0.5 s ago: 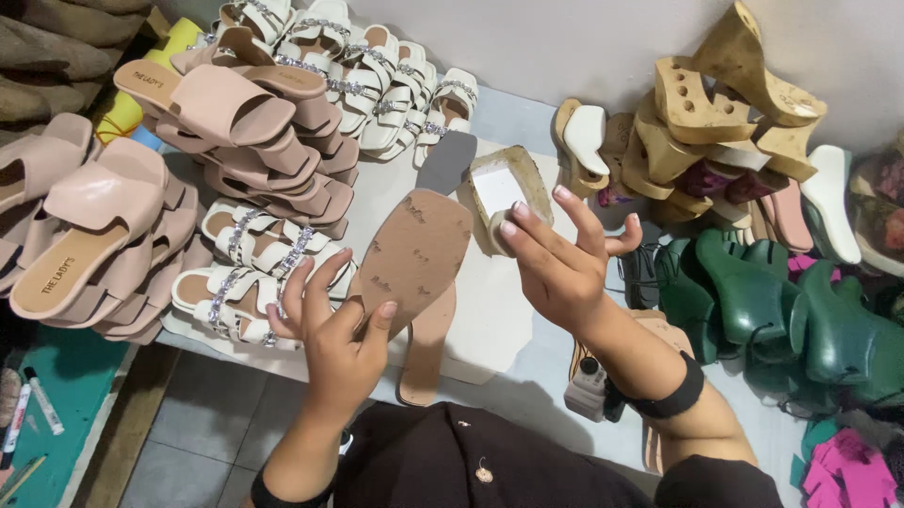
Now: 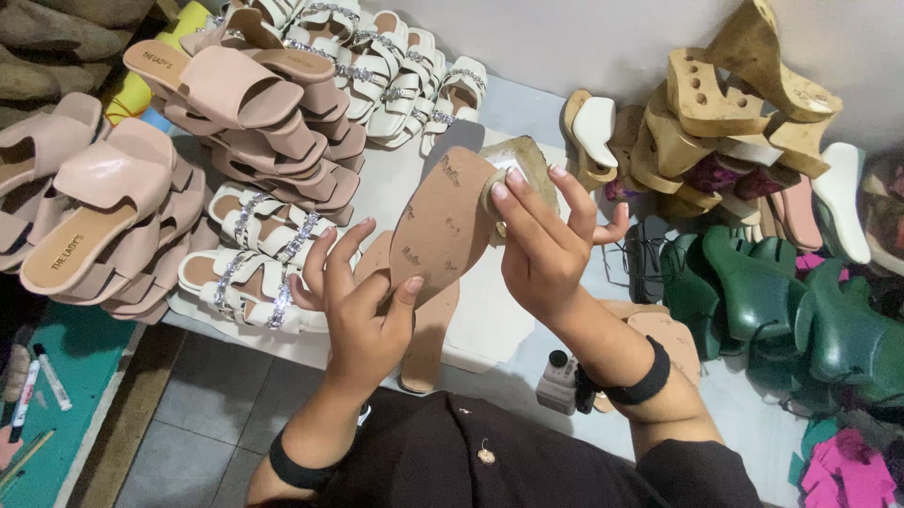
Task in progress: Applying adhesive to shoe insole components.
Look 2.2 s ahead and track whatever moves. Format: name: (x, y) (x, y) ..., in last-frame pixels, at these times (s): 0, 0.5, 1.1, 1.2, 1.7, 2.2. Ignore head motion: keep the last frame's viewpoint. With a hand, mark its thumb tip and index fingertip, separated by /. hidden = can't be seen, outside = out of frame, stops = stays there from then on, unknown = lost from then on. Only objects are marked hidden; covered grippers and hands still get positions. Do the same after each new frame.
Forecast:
tan insole with printed logos: (441, 226) (442, 205) (438, 176) (435, 176) (376, 159) (334, 152)
small glue applicator pad: (494, 190) (487, 205) (482, 228) (476, 234) (435, 269) (441, 277)
left hand: (417, 285)/(389, 307) (442, 270)/(422, 273) (434, 249)/(429, 231) (431, 240)/(425, 224) (382, 227)/(389, 227) (360, 220)/(371, 224)
right hand: (518, 210)/(496, 193) (511, 223)/(491, 204) (510, 244)/(480, 234) (499, 247)/(475, 239) (439, 279)/(427, 272) (464, 292)/(431, 288)

